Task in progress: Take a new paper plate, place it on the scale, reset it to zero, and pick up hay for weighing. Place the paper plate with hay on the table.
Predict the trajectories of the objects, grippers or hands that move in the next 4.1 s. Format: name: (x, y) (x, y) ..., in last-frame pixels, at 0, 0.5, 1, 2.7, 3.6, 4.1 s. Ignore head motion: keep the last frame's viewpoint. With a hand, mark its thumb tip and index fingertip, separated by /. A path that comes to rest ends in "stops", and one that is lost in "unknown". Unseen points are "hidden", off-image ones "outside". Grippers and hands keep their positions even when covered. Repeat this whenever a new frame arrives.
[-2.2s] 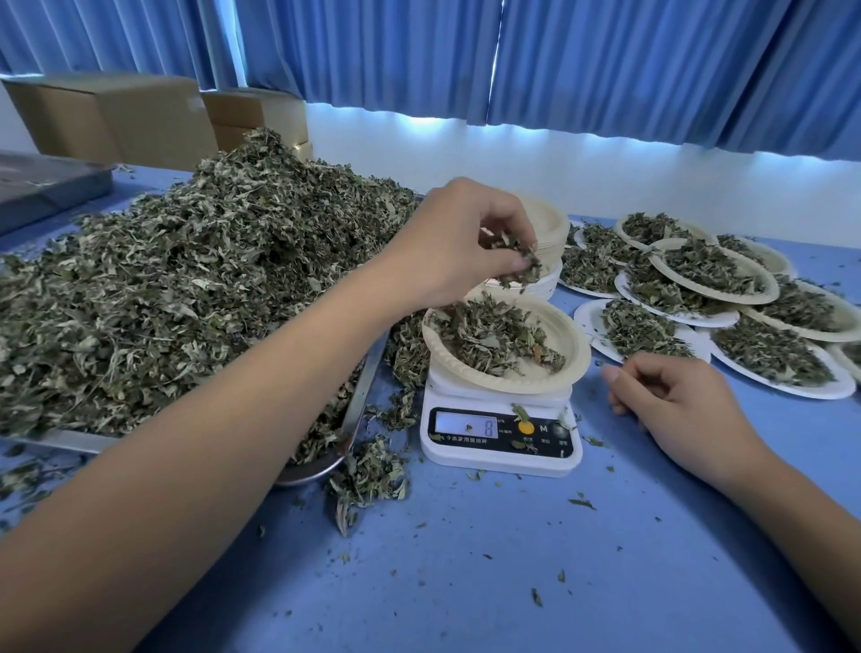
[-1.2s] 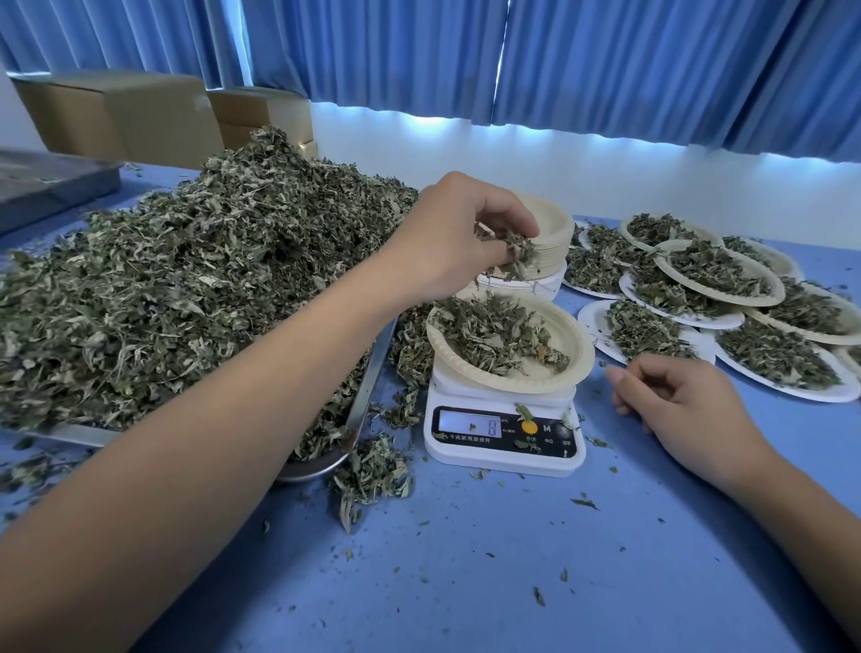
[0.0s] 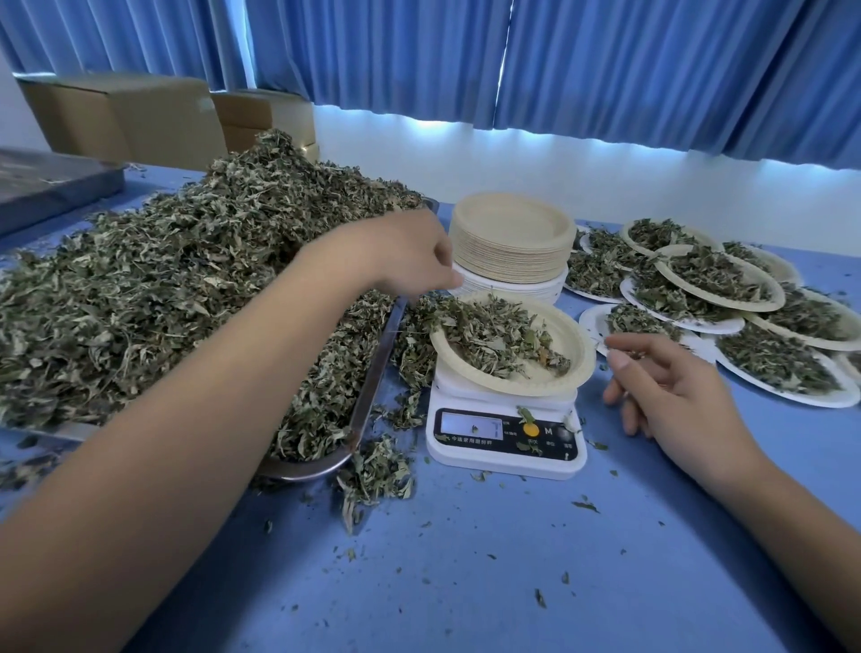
beige paper plate: (513, 345) (534, 352) (664, 328) outside (857, 284) (854, 283)
portion of dried hay leaves: (498, 335) (526, 346) (659, 324) (855, 282) stops
left hand: (464, 276)/(448, 286) (522, 278)/(493, 309) (687, 224)/(640, 271) (833, 210)/(825, 237) (535, 114)/(539, 159) (509, 236)/(502, 252)
right hand: (614, 351)/(604, 343) (597, 365)/(600, 337) (716, 344)/(702, 324) outside (535, 165)/(541, 178) (510, 250)/(515, 256)

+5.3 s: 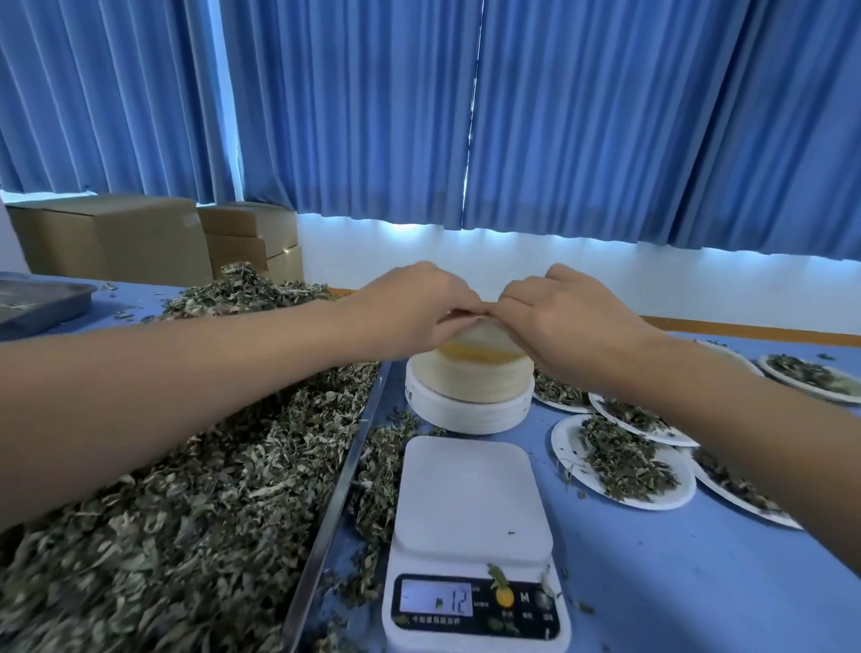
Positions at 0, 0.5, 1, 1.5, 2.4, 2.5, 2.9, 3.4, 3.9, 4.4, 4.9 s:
beige paper plate: (478, 337) (477, 487) stops
portion of dried hay leaves: hidden hidden hidden (317, 413) (477, 475) stops
pinch of dried hay leaves: hidden hidden hidden hidden hidden hidden hidden (313, 440) (367, 403) (465, 472) hidden
left hand: (476, 316)/(479, 324) (470, 507)/(477, 497) (317, 471)/(324, 452) (322, 425)/(332, 381) (456, 422)/(461, 391) (406, 405)/(420, 394) (302, 514)/(303, 485) (309, 431)/(328, 418) (371, 402)/(369, 379) (406, 381)/(409, 389) (287, 481)/(295, 469)
right hand: (513, 322)/(493, 320) (528, 525)/(507, 498) (579, 493)/(588, 544) (585, 502)/(579, 536) (583, 508)/(583, 547) (581, 506)/(581, 544) (580, 506)/(583, 550) (578, 511)/(584, 552) (577, 513)/(579, 548) stops

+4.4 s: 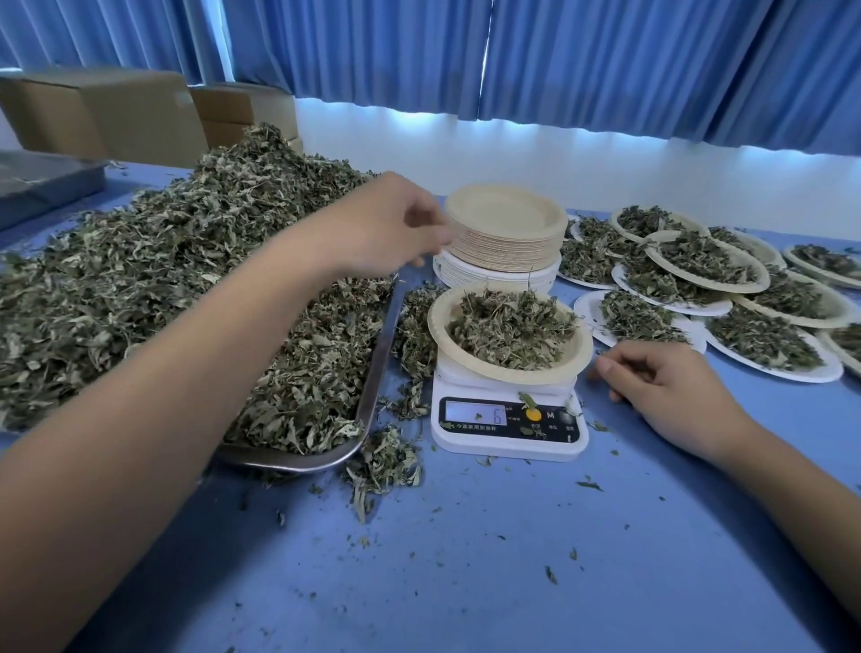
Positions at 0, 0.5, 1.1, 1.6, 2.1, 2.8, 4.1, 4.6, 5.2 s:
beige paper plate: (510, 335) (510, 335) (514, 334) (641, 304) outside outside outside stops
portion of dried hay leaves: (510, 330) (510, 330) (516, 328) (643, 297) outside outside outside stops
left hand: (450, 231)/(452, 241) (334, 331)/(341, 321) (469, 313)/(457, 308) (584, 268)/(582, 271) (829, 266)/(810, 268) outside (621, 161)/(629, 159) (494, 216)/(483, 240) (489, 230)/(487, 241)
right hand: (598, 360)/(595, 384) (599, 362)/(597, 385) (590, 337)/(585, 329) (696, 326)/(703, 317) outside outside (630, 172)/(625, 176) (503, 232)/(503, 245) (502, 224)/(508, 241)

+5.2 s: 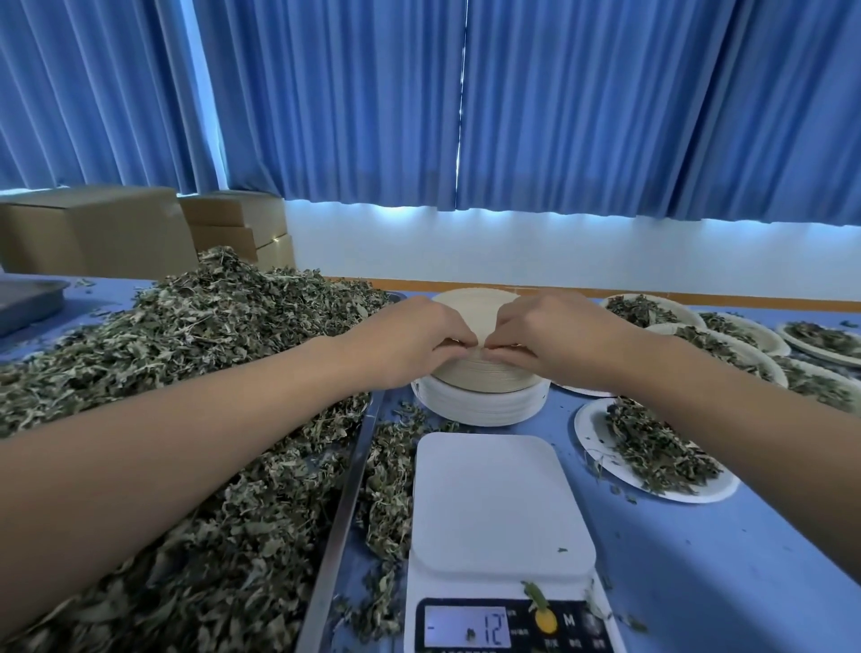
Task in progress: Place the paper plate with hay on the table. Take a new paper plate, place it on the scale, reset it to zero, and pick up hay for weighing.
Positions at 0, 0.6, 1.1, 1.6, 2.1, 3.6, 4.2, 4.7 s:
beige paper plate: (479, 323) (482, 322) (485, 308) (508, 460) (499, 490) stops
portion of dried hay leaves: hidden hidden hidden hidden hidden (283, 448) (514, 423) (483, 478)
left hand: (468, 348)/(467, 359) (474, 333)/(457, 352) (477, 298)/(471, 306) (482, 521)/(499, 504) (352, 423)/(342, 427) (304, 344)/(277, 426) (551, 311)/(514, 380) (499, 418)/(490, 424)
right hand: (481, 345)/(490, 358) (495, 328)/(522, 343) (505, 290)/(516, 303) (590, 447)/(569, 422) (610, 500)/(671, 549) (602, 519)/(672, 562) (601, 525)/(671, 563) (599, 526)/(667, 560)

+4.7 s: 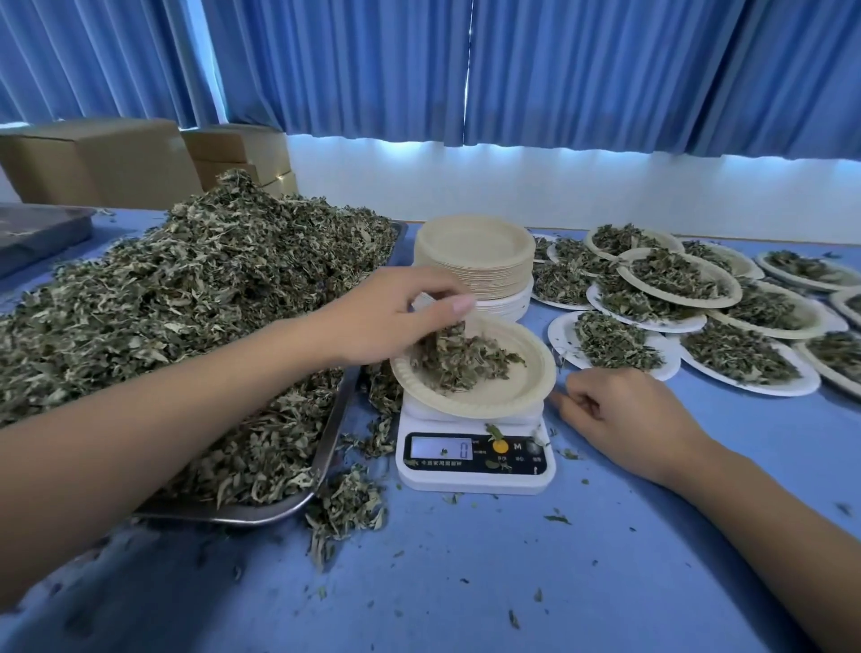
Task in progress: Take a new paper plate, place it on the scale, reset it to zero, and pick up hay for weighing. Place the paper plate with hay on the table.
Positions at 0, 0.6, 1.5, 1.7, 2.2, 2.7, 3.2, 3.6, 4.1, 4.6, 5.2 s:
beige paper plate: (474, 366) (474, 366) (474, 366) (474, 366) (474, 366) (474, 366) (474, 366) (474, 366) (474, 366) (475, 364) (715, 334)
portion of dried hay leaves: (461, 357) (461, 357) (461, 357) (461, 357) (461, 357) (461, 357) (461, 357) (461, 357) (461, 357) (471, 354) (714, 324)
pinch of dried hay leaves: hidden hidden (330, 363) (335, 327) (409, 256) (491, 353) hidden hidden hidden hidden hidden
left hand: (471, 298)/(468, 312) (331, 368)/(307, 391) (332, 380)/(334, 353) (327, 338)/(333, 311) (404, 271)/(412, 245) (480, 316)/(507, 307) (331, 374)/(326, 371) (339, 337)/(346, 326) (336, 313)/(347, 303) (418, 324)/(408, 317) (636, 314)/(635, 299)
right hand: (555, 398)/(602, 417) (556, 396)/(603, 417) (555, 397)/(605, 417) (557, 397)/(605, 417) (554, 396)/(603, 415) (556, 396)/(605, 416) (554, 396)/(602, 414) (553, 397)/(603, 416) (554, 396)/(604, 416) (559, 356)/(552, 349) (777, 359)/(777, 353)

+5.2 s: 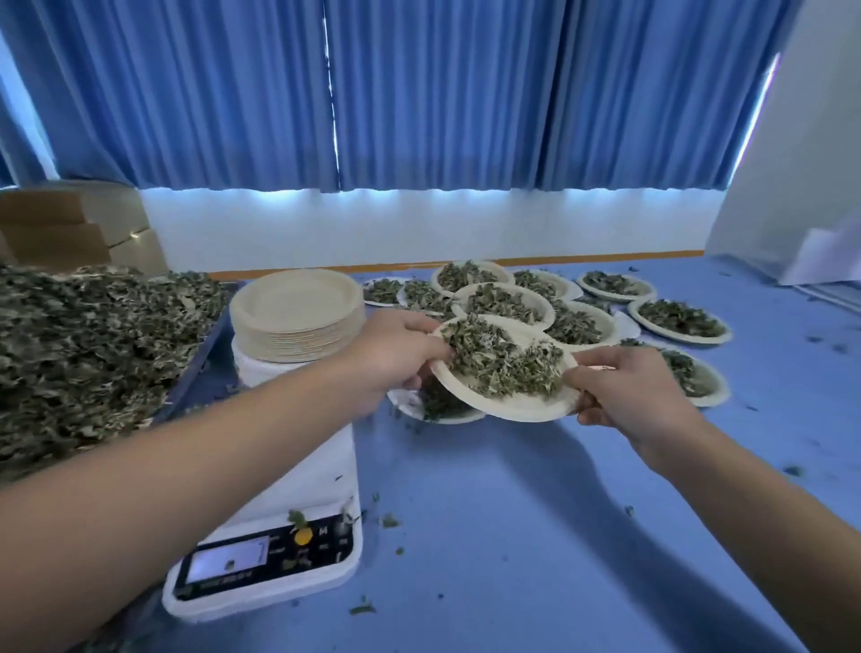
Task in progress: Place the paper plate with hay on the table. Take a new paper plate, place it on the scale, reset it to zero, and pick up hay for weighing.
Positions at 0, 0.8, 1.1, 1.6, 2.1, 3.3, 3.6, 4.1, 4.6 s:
beige paper plate: (506, 368) (808, 370) (804, 372) (803, 370) hidden hidden hidden hidden hidden
portion of dried hay leaves: (500, 359) (816, 368) (807, 367) (802, 365) hidden hidden hidden hidden hidden
left hand: (445, 356)/(446, 341) (737, 380)/(735, 378) (731, 390)/(735, 382) (607, 357)/(625, 358) (304, 320)/(323, 308) (269, 323)/(282, 328) (273, 324)/(283, 327) (270, 301)/(279, 303) (265, 295)/(267, 298)
right hand: (566, 379)/(564, 374) (827, 423)/(832, 422) (823, 426)/(826, 426) (626, 351)/(616, 327) (319, 316)/(303, 288) (298, 317)/(317, 325) (290, 313)/(304, 327) (288, 293)/(297, 306) (290, 280)/(303, 293)

